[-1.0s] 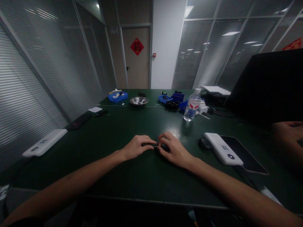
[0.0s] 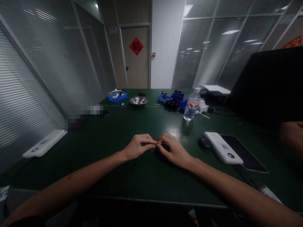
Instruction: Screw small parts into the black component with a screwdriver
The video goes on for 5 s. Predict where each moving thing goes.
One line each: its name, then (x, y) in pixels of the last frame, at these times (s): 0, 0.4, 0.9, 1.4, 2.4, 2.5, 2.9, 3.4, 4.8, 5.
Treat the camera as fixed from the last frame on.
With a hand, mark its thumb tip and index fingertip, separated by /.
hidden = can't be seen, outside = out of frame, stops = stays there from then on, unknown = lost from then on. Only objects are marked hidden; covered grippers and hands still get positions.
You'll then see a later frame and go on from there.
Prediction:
small black component: (156, 147) (156, 148) (154, 147) (154, 148) (152, 147) (150, 144) (149, 142) (102, 124) stops
left hand: (155, 148)/(160, 144) (155, 151)/(160, 148) (154, 142)/(158, 141) (148, 135)/(153, 134) (156, 151)/(158, 146) (154, 148)/(156, 146) (147, 144)/(153, 141) (105, 126)/(106, 123) (104, 125)/(108, 124) (105, 126)/(108, 124)
right hand: (159, 146)/(159, 147) (159, 149)/(158, 148) (161, 145)/(161, 145) (163, 143)/(164, 144) stops

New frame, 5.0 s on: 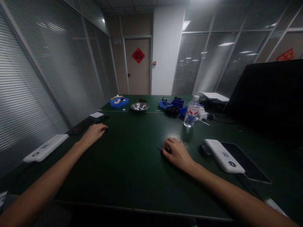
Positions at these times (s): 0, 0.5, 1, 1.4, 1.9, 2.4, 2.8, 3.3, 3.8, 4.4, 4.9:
small black-handled screwdriver: (167, 149) (167, 150) (166, 151) (165, 152) (164, 153) (164, 153) (165, 154) (164, 156) (163, 155) (165, 152) (167, 150)
small black component: (105, 129) (144, 144) (149, 149) (149, 148) (151, 152) (152, 153) (155, 153) (155, 155) stops
tiny green circuit board: hidden hidden (149, 147) (149, 147) (151, 150) (152, 150) (155, 150) hidden hidden hidden hidden
left hand: (106, 131)/(109, 129) (140, 145)/(147, 139) (150, 151)/(154, 142) (150, 152)/(152, 145) (151, 153)/(154, 150) (152, 154)/(155, 152) (152, 153)/(157, 150) (154, 156)/(159, 153) (155, 156)/(159, 155) (153, 149)/(156, 148) (154, 153)/(155, 151)
right hand: (164, 150)/(165, 150) (163, 151)/(164, 151) (162, 152)/(163, 152) (162, 154)/(162, 152) (161, 155)/(161, 154) (161, 155)/(161, 153) (161, 155)/(160, 154) (159, 157)/(159, 156) (159, 156)/(159, 155) (162, 153)/(162, 152) (163, 151)/(163, 151)

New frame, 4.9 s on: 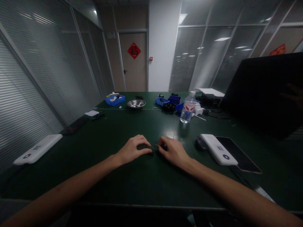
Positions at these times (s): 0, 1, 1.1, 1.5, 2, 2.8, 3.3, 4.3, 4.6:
small black component: (150, 152) (98, 126) (98, 127) (97, 126) (96, 128) (97, 127) (97, 127) (97, 126) (120, 125)
left hand: (150, 150)/(151, 147) (102, 127)/(103, 125) (99, 127)/(99, 125) (100, 126)/(101, 126) (96, 130)/(102, 127) (98, 128)/(102, 127) (98, 128)/(101, 128) (97, 127)/(101, 123) (118, 129)/(122, 123)

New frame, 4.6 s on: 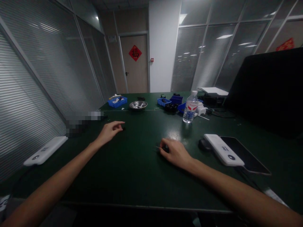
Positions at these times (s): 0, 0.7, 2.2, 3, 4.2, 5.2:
small black component: (122, 126) (149, 148) (152, 148) (153, 150) (153, 150) (137, 138)
left hand: (121, 130)/(125, 124) (151, 151)/(152, 147) (150, 149)/(154, 147) (151, 149)/(154, 147) (151, 147)/(156, 147) (136, 140)/(139, 136)

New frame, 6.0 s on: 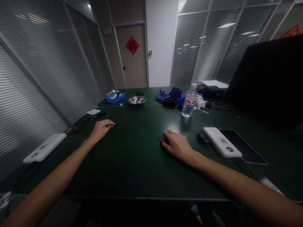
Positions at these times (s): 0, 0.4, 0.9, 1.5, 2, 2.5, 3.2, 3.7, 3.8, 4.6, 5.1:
small black component: (112, 125) (111, 125) (110, 125) (109, 125) (126, 128) (153, 143) (152, 142) (152, 142) (153, 143) stops
left hand: (113, 126)/(116, 125) (112, 127)/(116, 125) (110, 126)/(112, 125) (111, 126)/(111, 126) (124, 129)/(125, 129) (152, 144)/(152, 145) (152, 143)/(154, 141) (152, 143)/(155, 141) stops
right hand: (164, 143)/(165, 142) (163, 142)/(165, 142) (164, 143)/(165, 142) (164, 143)/(165, 142) (163, 142)/(165, 142) (163, 143)/(164, 142) (160, 145)/(162, 144) (160, 144)/(161, 143) stops

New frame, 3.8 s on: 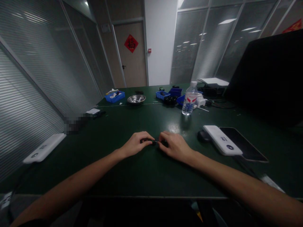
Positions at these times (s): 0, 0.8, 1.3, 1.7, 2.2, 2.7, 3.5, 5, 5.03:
small black component: (152, 142) (153, 143) (154, 142) (154, 141) (155, 141) (156, 142) (153, 145) (146, 135) (144, 134)
left hand: (152, 143)/(155, 141) (152, 143)/(156, 141) (152, 142)/(157, 140) (153, 140)/(156, 138) (153, 141)/(157, 138) (153, 142)/(158, 139) (155, 149)/(156, 146) (147, 138)/(148, 136) (146, 138)/(147, 135)
right hand: (160, 144)/(161, 143) (159, 145)/(159, 144) (159, 144)/(159, 144) (159, 142)/(160, 144) (159, 141)/(160, 142) (160, 142)/(161, 142) (164, 140)/(165, 140) stops

